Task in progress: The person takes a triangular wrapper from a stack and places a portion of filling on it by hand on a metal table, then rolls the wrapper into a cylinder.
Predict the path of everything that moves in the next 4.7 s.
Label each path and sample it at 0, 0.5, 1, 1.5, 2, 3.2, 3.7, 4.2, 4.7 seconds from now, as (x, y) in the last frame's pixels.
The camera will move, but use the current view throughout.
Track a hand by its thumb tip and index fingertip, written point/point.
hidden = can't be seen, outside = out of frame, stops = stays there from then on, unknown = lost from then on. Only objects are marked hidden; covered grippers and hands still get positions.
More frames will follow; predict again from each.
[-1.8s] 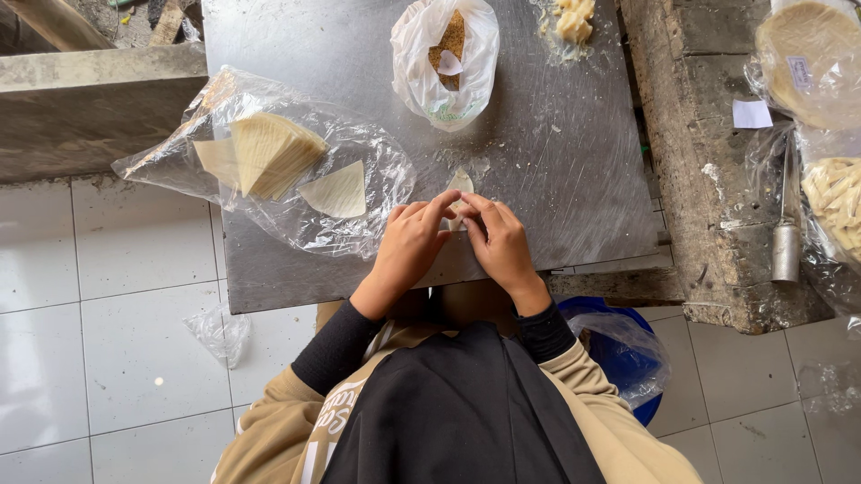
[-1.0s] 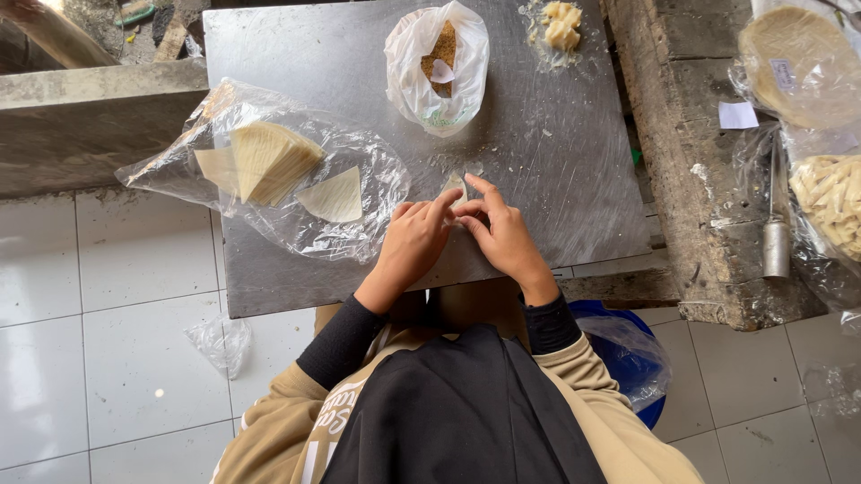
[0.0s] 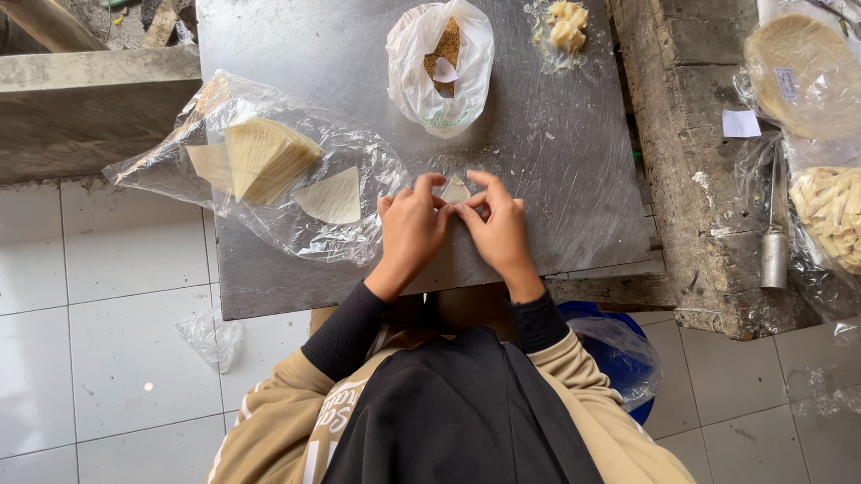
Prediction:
triangular pastry wrapper: (455, 194) (455, 196) (456, 199) (467, 185) (481, 169) hidden hidden hidden hidden
triangular pastry wrapper: (332, 198) (332, 198) (332, 198) (332, 198) (345, 189) (453, 210) stops
left hand: (449, 205)/(441, 179) (446, 205)/(447, 183) (443, 210)/(447, 188) (443, 165)/(436, 124) (329, 189)/(314, 153) (434, 208)/(430, 183) stops
right hand: (458, 207)/(470, 173) (459, 204)/(463, 171) (459, 209)/(461, 185) (447, 163)/(463, 139) (487, 174)/(499, 145) (546, 37)/(526, 15) (588, 19)/(572, 13) (589, 79)/(565, 57) (492, 179)/(459, 176)

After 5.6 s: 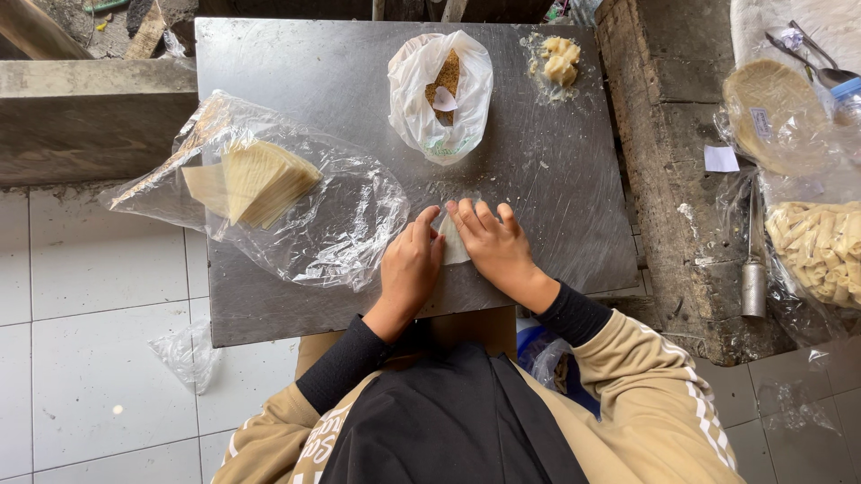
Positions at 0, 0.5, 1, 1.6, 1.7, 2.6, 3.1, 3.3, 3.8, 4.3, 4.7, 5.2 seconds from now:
small white scoop: (444, 100) (444, 100) (447, 88) (452, 83) (453, 83) (466, 175) (474, 231) (483, 186) (449, 115) stops
left hand: (440, 238)/(433, 209) (441, 238)/(435, 208) (441, 237)/(435, 208) (440, 238)/(435, 208) (441, 238)/(435, 208) (437, 252)/(422, 215) (437, 253)/(423, 218) (441, 251)/(429, 218) (450, 256)/(444, 221) (454, 251)/(444, 215) (454, 252)/(446, 215) (453, 258)/(461, 238)
right hand: (467, 227)/(453, 202) (467, 88)/(473, 59) (461, 73)/(456, 42) (456, 80)/(459, 48) (457, 79)/(463, 46) (456, 239)/(447, 223) (479, 226)/(480, 217) (498, 173)/(509, 155) (479, 118)/(484, 93) (481, 246)/(493, 220) (463, 244)/(475, 218) (460, 247)/(470, 211)

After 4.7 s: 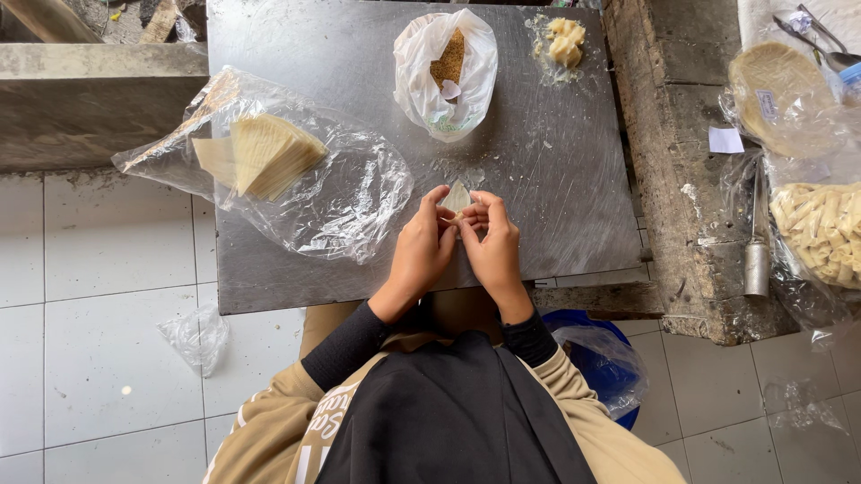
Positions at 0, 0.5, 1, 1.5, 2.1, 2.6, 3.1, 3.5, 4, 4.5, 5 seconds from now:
triangular pastry wrapper: (456, 203) (456, 207) (456, 199) (464, 202) (459, 201) (457, 196) (457, 215) (459, 219) (457, 217) (454, 215) (474, 222)
left hand: (453, 226)/(445, 188) (452, 232)/(459, 210) (444, 204)/(447, 178) (452, 216)/(457, 192) (451, 208)/(454, 187) (451, 199)/(450, 181) (450, 220)/(443, 203) (448, 224)/(450, 206) (448, 207)/(433, 174) (443, 218)/(439, 176) (462, 227)/(458, 189)
right hand: (461, 219)/(473, 192) (458, 221)/(468, 186) (461, 207)/(468, 167) (465, 217)/(471, 182) (465, 209)/(469, 173) (461, 200)/(472, 163) (464, 220)/(473, 186) (465, 224)/(470, 196) (459, 203)/(477, 174) (460, 218)/(462, 184) (478, 215)/(487, 188)

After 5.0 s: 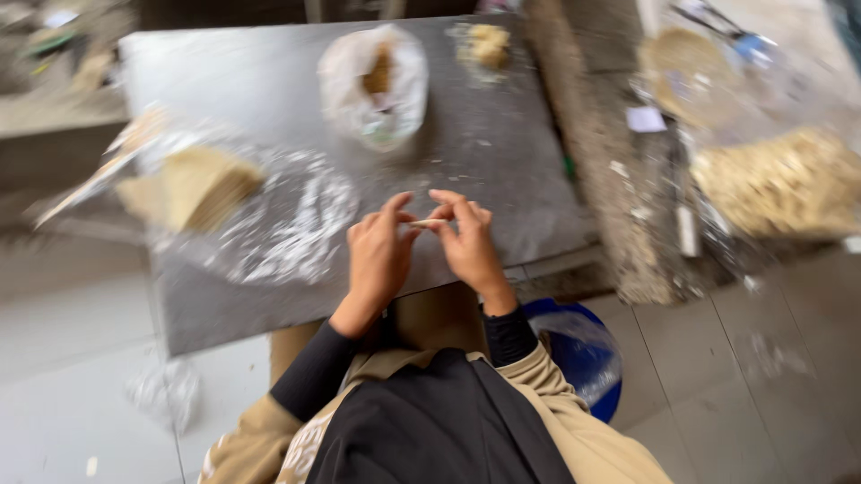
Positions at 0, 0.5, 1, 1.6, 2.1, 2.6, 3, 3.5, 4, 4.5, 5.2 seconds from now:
triangular pastry wrapper: (428, 223) outside hidden hidden hidden hidden hidden hidden hidden hidden hidden
clear plastic wrapper bag: (215, 202) (215, 202) (215, 202) (215, 202) (231, 201) (219, 198) (195, 215) (187, 243) (209, 236) (209, 234) (229, 235)
stack of triangular wrappers: (206, 187) (206, 187) (206, 187) (206, 187) (206, 187) (206, 187) (206, 187) (206, 187) (222, 201) (214, 204) (241, 214)
left hand: (417, 230)/(407, 194) (346, 286)/(308, 280) (294, 349)/(235, 344) (294, 330)/(224, 316) (348, 246)/(322, 200) (205, 253)/(155, 251) (231, 281)/(183, 315) (272, 275)/(266, 241) (266, 207)/(260, 185) (274, 211)/(256, 181) (318, 230)/(290, 192)
right hand: (431, 216)/(435, 189) outside (684, 128)/(706, 103) (357, 152)/(341, 119) (352, 186)/(329, 145) (362, 208)/(370, 164) (282, 219)/(266, 175) (299, 214)/(294, 175) (333, 206)/(335, 170) stops

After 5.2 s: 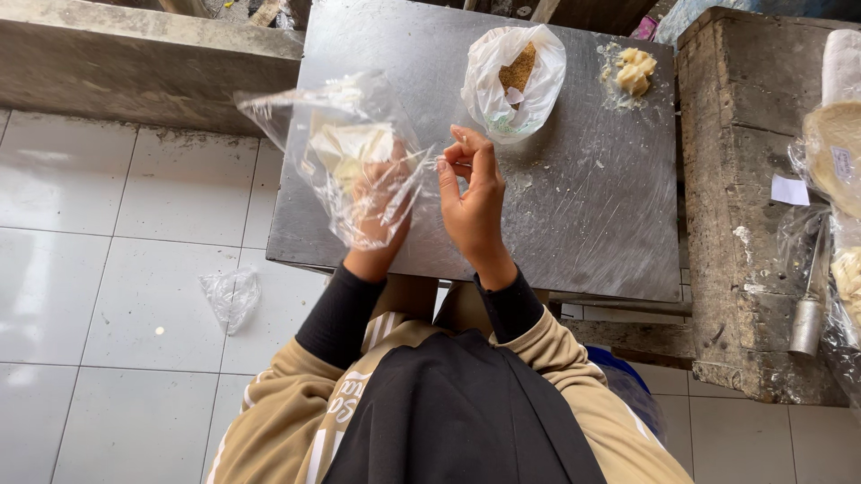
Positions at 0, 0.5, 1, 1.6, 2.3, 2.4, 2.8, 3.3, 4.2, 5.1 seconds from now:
clear plastic wrapper bag: (350, 148) (360, 216) (413, 226) (399, 132) (395, 124) (378, 124) (381, 130) stops
stack of triangular wrappers: (352, 148) (370, 232) (335, 200) (333, 179) (372, 48) (408, 114) (379, 89) (390, 169) (385, 176) (385, 176)
stack of triangular wrappers: hidden hidden (411, 243) (396, 167) (383, 112) stops
left hand: (410, 186)/(397, 144) (418, 260)/(429, 219) (313, 202)/(279, 163) (328, 190)/(314, 150) (353, 60)/(343, 19) (387, 121)/(387, 93) (350, 106)/(331, 59) (370, 199)/(393, 184) (418, 163)/(413, 138) (507, 243)/(526, 222)
right hand: (441, 161)/(454, 129) (446, 169)/(455, 138) (458, 168)/(470, 137) (453, 2)/outside (449, 209)/(457, 171) (455, 205)/(467, 168) (496, 199)/(516, 167) (505, 208)/(526, 178) (546, 224)/(574, 197) (549, 215)/(562, 187)

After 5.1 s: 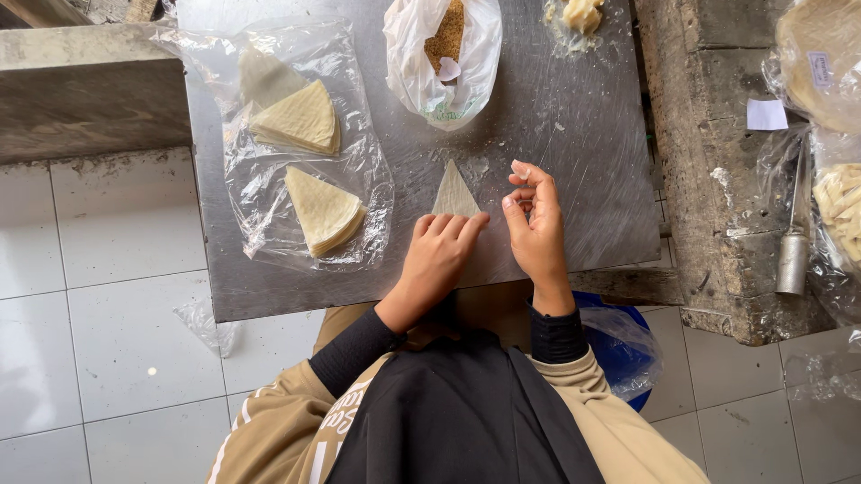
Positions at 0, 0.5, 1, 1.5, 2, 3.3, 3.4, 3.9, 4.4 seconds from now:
triangular pastry wrapper: (453, 195) (466, 208) (465, 209) stops
small white scoop: (448, 69) (448, 69) (448, 69) (448, 69) (436, 68) (449, 31) (446, 34) (452, 57) (459, 80)
left hand: (467, 240)/(483, 214) (454, 228)/(456, 202) (442, 224)/(443, 199) (441, 224)/(442, 199) (434, 225)/(435, 200) (438, 227)/(434, 198) (438, 227)/(434, 198) (439, 230)/(435, 202) (441, 231)/(427, 200)
right hand: (506, 198)/(515, 166) (507, 195)/(475, 165) (493, 181)/(472, 155) (490, 189)/(468, 173) (439, 54)/(441, 15) (453, 25)/outside (454, 23)/outside (442, 44)/(439, 15) (470, 61)/(493, 24)

